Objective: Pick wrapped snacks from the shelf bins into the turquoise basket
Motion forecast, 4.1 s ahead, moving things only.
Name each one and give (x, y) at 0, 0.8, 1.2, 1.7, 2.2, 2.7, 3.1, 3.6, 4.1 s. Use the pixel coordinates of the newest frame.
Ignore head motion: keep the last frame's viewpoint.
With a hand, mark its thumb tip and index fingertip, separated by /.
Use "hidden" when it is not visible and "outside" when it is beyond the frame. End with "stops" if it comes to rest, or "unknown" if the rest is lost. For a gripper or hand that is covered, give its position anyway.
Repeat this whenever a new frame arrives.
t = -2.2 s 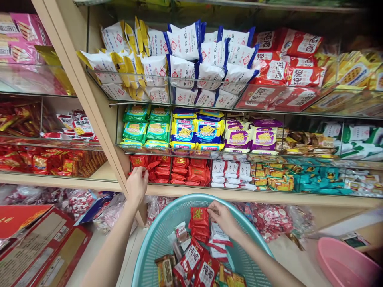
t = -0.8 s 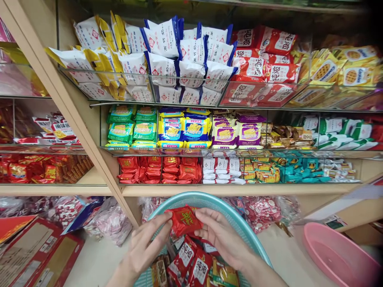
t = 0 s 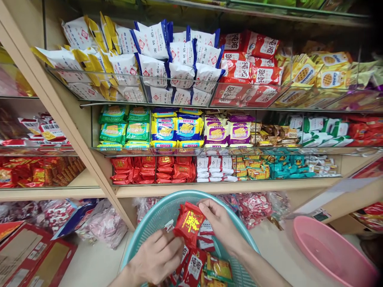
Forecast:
small red snack packet with gold print: (190, 222) (192, 216) (193, 214) (193, 208) (191, 209) stops
left hand: (176, 248)/(182, 250) (190, 235)/(193, 242) (188, 206)/(184, 212) (185, 204)/(183, 211) (183, 205)/(179, 214) (188, 203)/(187, 211) (184, 202)/(184, 208) stops
right hand: (201, 203)/(200, 211) (198, 231)/(195, 234) (205, 215)/(203, 217) (202, 203)/(204, 209) (200, 206)/(200, 211) (197, 204)/(196, 206) (201, 212)/(203, 206) (198, 245)/(190, 240) (196, 246)/(189, 240)

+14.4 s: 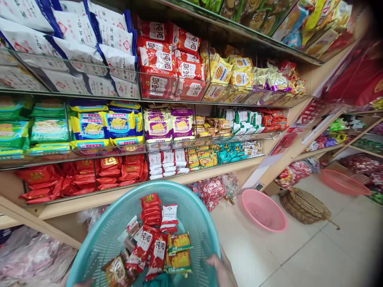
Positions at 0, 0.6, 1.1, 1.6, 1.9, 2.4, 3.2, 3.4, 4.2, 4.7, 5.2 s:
turquoise plastic basket: (150, 250) (154, 248) (156, 245) (158, 242) (159, 239) (158, 237) (158, 240) (158, 240) (157, 247) stops
small white snack packet with red edges: (180, 156) (180, 156) (180, 156) (180, 156) (179, 157) (175, 158) (168, 159) (167, 160) (167, 210) stops
right hand: (209, 256)/(204, 240) (209, 251)/(204, 235) (212, 230)/(211, 217) (187, 168)/(185, 164) (176, 161)/(173, 158) (167, 158)/(163, 155) (173, 157)/(169, 154) (173, 158)/(169, 154) (175, 199)/(176, 200) (174, 196)/(172, 198) (175, 196)/(172, 198)

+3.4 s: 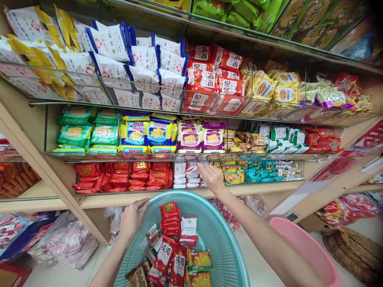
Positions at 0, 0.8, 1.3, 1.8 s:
turquoise plastic basket: (179, 254) (178, 262) stops
small white snack packet with red edges: (193, 169) (191, 223) (189, 220) (188, 220)
right hand: (201, 169)/(196, 164) (200, 213)/(201, 215) (198, 209)/(196, 211) (198, 209)/(196, 210)

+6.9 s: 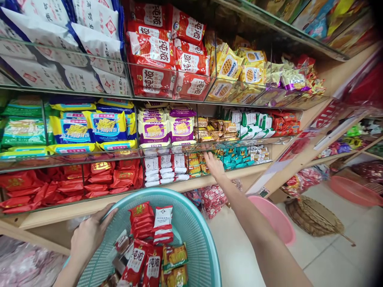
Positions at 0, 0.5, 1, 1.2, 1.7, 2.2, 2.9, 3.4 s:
turquoise plastic basket: (150, 255) (147, 266) (149, 269) (149, 271) (147, 280) (148, 275) (148, 275) (148, 272)
small orange-yellow snack packet with green edges: (205, 158) (215, 164) (210, 171) (193, 209) (172, 265) (174, 260) (175, 258) (175, 251)
right hand: (210, 160)/(205, 153) (221, 172)/(214, 164) (213, 176)/(211, 169) (197, 213)/(196, 205) outside/(177, 279) (182, 274)/(178, 260) outside/(178, 277) outside/(178, 269)

